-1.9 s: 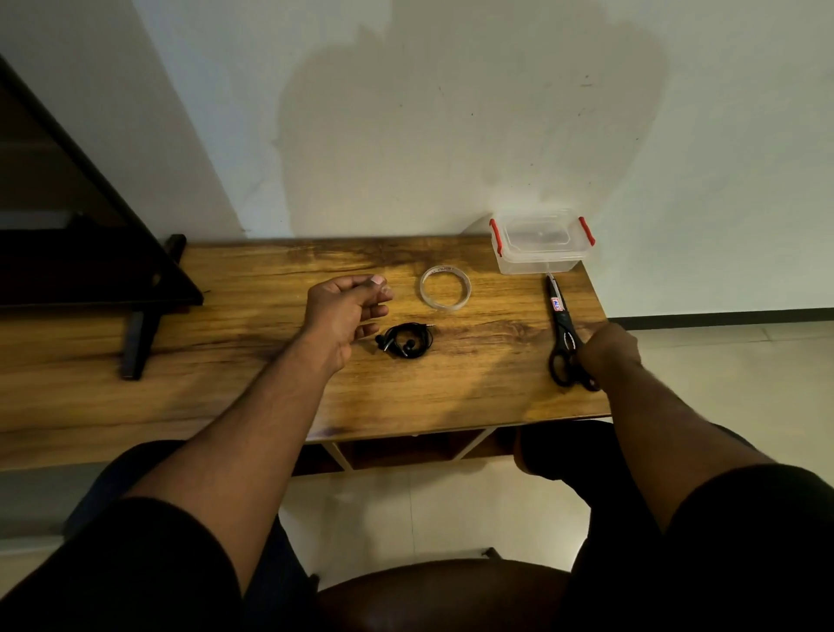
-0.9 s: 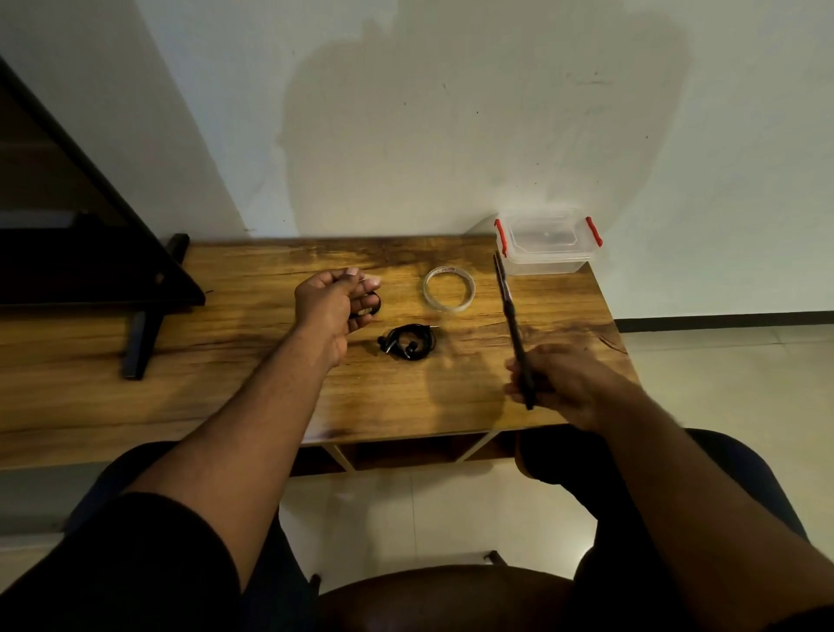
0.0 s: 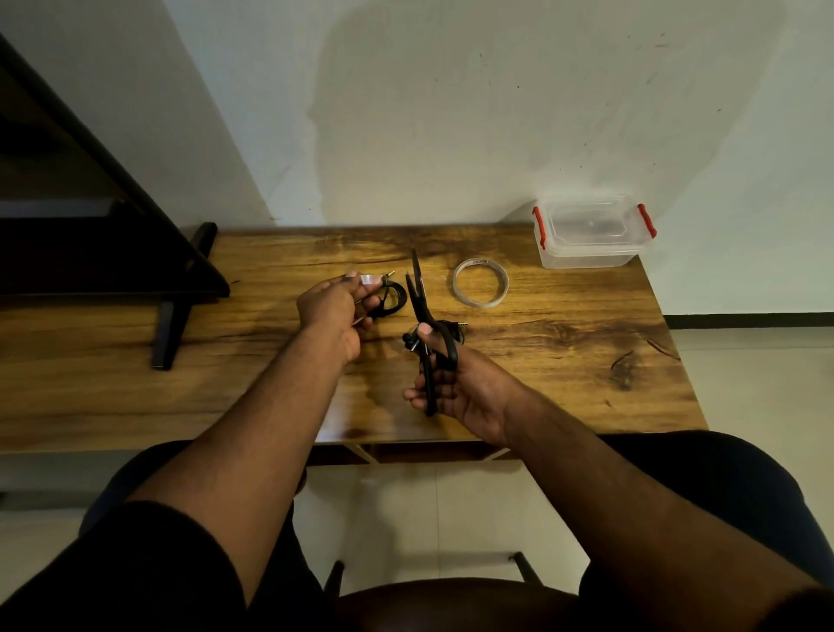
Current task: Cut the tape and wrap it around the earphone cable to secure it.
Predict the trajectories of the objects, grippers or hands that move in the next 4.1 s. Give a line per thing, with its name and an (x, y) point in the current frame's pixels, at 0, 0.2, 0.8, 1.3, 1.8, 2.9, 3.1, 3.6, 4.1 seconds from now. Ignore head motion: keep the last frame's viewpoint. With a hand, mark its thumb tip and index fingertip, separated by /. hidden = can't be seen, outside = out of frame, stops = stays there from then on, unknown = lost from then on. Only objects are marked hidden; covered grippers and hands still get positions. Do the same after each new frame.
black scissors: (425, 323) (418, 325) (428, 322) (481, 307) stops
coiled black earphones with silver stems: (437, 336) (437, 336) (437, 336) (437, 336) (437, 336) (438, 340) (438, 340) (439, 332) (438, 319)
short strip of clear tape: (367, 279) (370, 278) (373, 272) (375, 273) (411, 271) (453, 300) (454, 297) (450, 297) hidden
left hand: (358, 275)/(362, 274) (359, 275)/(362, 273) (351, 269)/(356, 266) (364, 267)/(368, 266) (413, 269)/(414, 272) (428, 326)/(422, 321) (421, 323)/(422, 322) (418, 323)/(423, 314) (436, 300)/(438, 297)
right hand: (417, 331)/(412, 360) (411, 337)/(408, 367) (423, 333)/(423, 352) (482, 328)/(500, 334) (508, 303)/(501, 293) (453, 299)/(452, 296) (455, 292)/(453, 289) (453, 295)/(447, 292) (448, 303)/(441, 296)

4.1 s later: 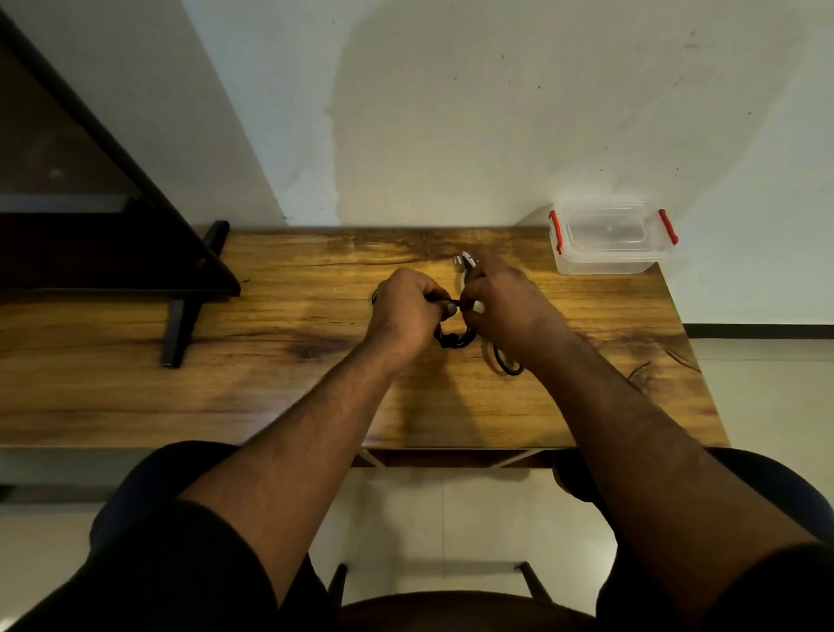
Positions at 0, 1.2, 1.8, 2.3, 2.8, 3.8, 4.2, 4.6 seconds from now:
coiled black earphones with silver stems: (453, 324) (458, 331) (459, 326) (473, 305) (478, 312) (451, 308) (450, 303) (461, 288)
left hand: (451, 304)/(454, 301) (456, 304)/(456, 307) (464, 306)/(476, 301) (460, 273)/(473, 265) (461, 281)/(477, 272) (443, 287)/(455, 288) (450, 276)/(459, 269) (448, 262)/(459, 255)
right hand: (465, 308)/(457, 300) (460, 299)/(466, 300) (487, 300)/(479, 303) (474, 279)/(475, 271) (467, 294)/(471, 270) (457, 282)/(453, 275) (460, 276)/(455, 266) (472, 256)/(470, 247)

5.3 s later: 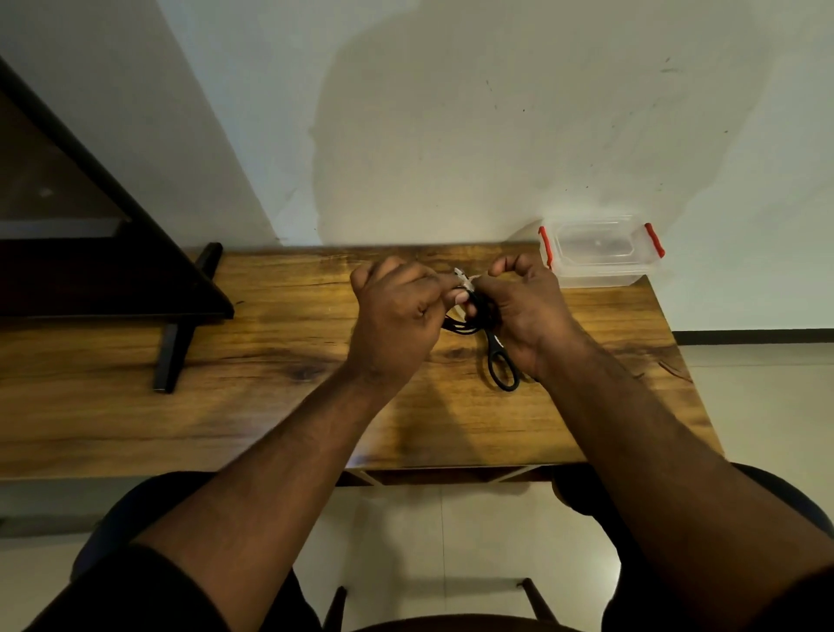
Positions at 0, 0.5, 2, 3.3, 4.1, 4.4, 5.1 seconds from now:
coiled black earphones with silver stems: (465, 313) (450, 312) (447, 308) (454, 325) (437, 387) (427, 385) (427, 385)
left hand: (463, 290)/(462, 280) (452, 281)/(454, 278) (447, 285)/(456, 269) (438, 304)/(449, 300) (433, 366)/(433, 386) (429, 322)/(423, 311) (441, 297)/(441, 284)
right hand: (471, 288)/(494, 271) (458, 296)/(443, 259) (456, 283)/(453, 272) (455, 303)/(447, 305) (449, 360)/(452, 369) (519, 323)/(510, 327) (507, 350)/(517, 339)

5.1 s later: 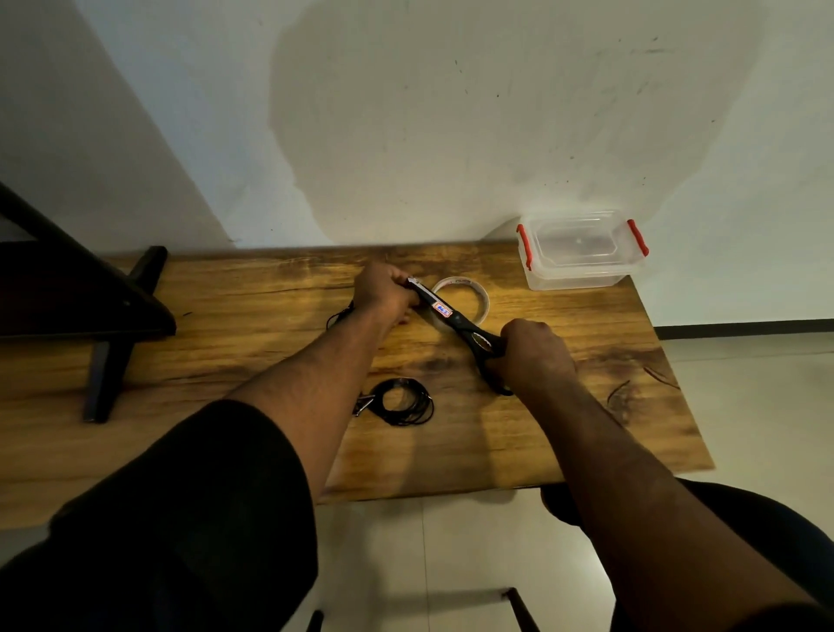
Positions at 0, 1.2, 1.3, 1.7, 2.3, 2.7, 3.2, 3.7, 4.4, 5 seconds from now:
black scissors: (467, 331) (506, 331) (506, 331) (506, 331) (506, 331) (506, 331) (502, 325) (504, 326) (390, 338) (399, 323)
clear tape roll: (459, 302) (394, 371) (399, 366) (425, 365) (456, 349) (447, 348) (425, 313) (424, 311) (385, 272) (391, 267)
left hand: (415, 303)/(414, 289) (429, 308)/(422, 304) (423, 301)/(415, 299) (391, 277)/(383, 276) (395, 267)/(392, 271) (387, 273)/(403, 291) (361, 261)/(381, 272) (364, 258)/(380, 269) (332, 247)/(346, 248) (359, 256)/(375, 263)
right hand: (487, 361)/(497, 347) (420, 362)/(425, 303) (418, 357)/(418, 313) (436, 307)/(413, 311) (432, 305)/(414, 308) (485, 296)/(480, 304) (508, 372)/(532, 347) (515, 368)/(537, 359) (422, 369)/(387, 403) (420, 350)/(386, 394)

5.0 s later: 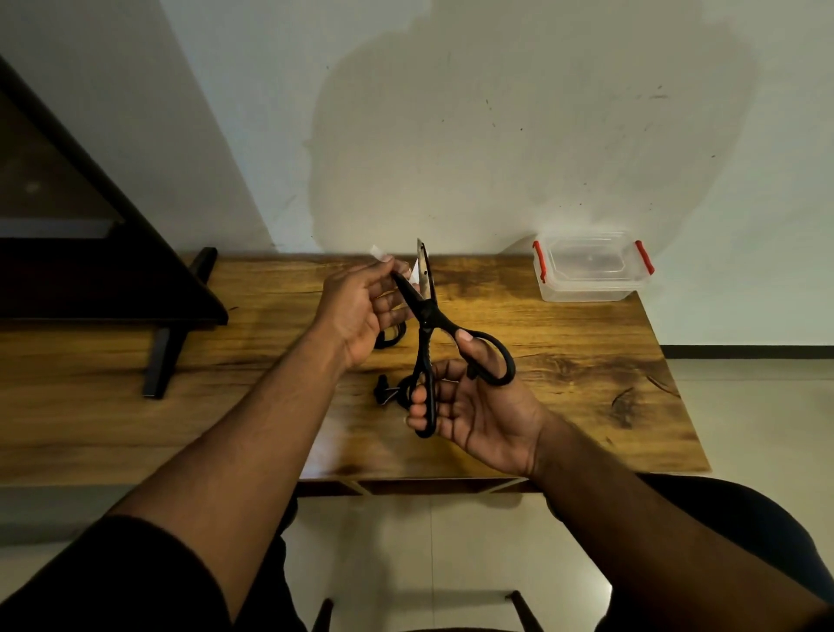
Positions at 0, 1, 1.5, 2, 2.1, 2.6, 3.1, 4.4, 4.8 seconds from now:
black scissors: (429, 317) (426, 312) (515, 298) (505, 311) (503, 312) stops
clear tape roll: (420, 271) (421, 259) (405, 270) (441, 292) stops
short strip of clear tape: hidden hidden (404, 281) (451, 298) (452, 300) (434, 346) (437, 356) hidden hidden
left hand: (393, 261)/(406, 267) (393, 261)/(408, 263) (402, 279)/(411, 282) (457, 301)/(458, 304) (455, 298)/(452, 309) (435, 342)/(431, 359) (439, 366)/(437, 380) (361, 316)/(351, 310) (387, 315)/(385, 310)
right hand: (446, 339)/(413, 379) (444, 339)/(429, 369) (524, 327)/(522, 342) (512, 350)/(525, 336) (517, 337)/(521, 332) (442, 346)/(424, 342) (439, 335)/(423, 357) (461, 322)/(457, 321) (448, 322)/(444, 325)

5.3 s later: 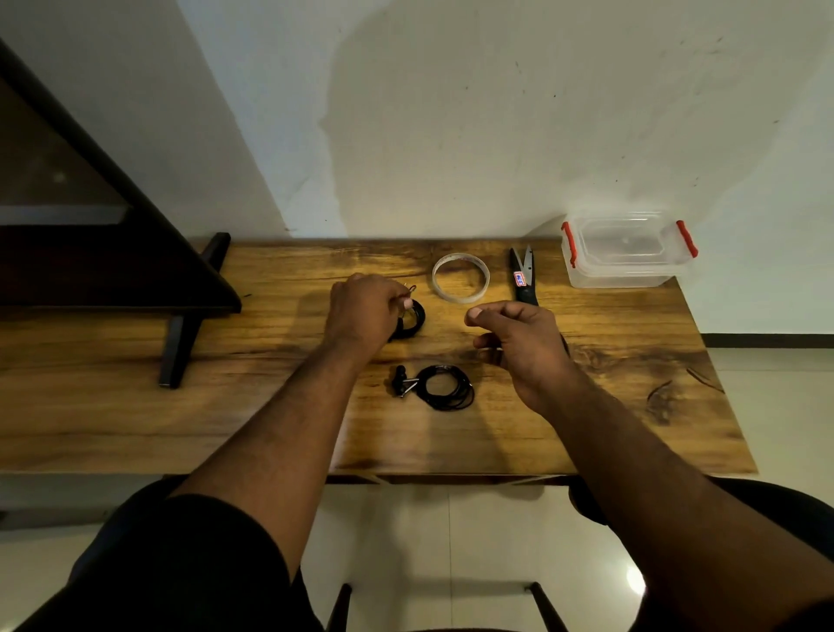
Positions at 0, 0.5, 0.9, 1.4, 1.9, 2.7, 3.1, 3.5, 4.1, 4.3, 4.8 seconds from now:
small coiled black earphones: (405, 319) (410, 317) (399, 321) (391, 322) (397, 322) (424, 299) (480, 339) (502, 322) (494, 327) (485, 322) (481, 318)
short strip of clear tape: hidden hidden hidden hidden hidden hidden (520, 267) (495, 264) (500, 286) (498, 277) hidden
left hand: (406, 292)/(410, 287) (412, 301)/(398, 319) (409, 327)/(408, 317) (392, 297)/(399, 299) (397, 307)/(395, 305) (411, 277)/(423, 275) (469, 317)/(479, 298) (494, 304)/(496, 267) (486, 292)/(492, 282) (484, 294)/(491, 294) (478, 298)/(482, 305)
right hand: (473, 311)/(470, 315) (476, 309)/(473, 313) (429, 313)/(425, 312) (419, 335)/(408, 327) (425, 335)/(415, 329) (462, 290)/(454, 289) (519, 263)/(517, 265) (499, 274)/(491, 277) (498, 281)/(493, 276) (491, 331)/(488, 269) (479, 314)/(487, 256)

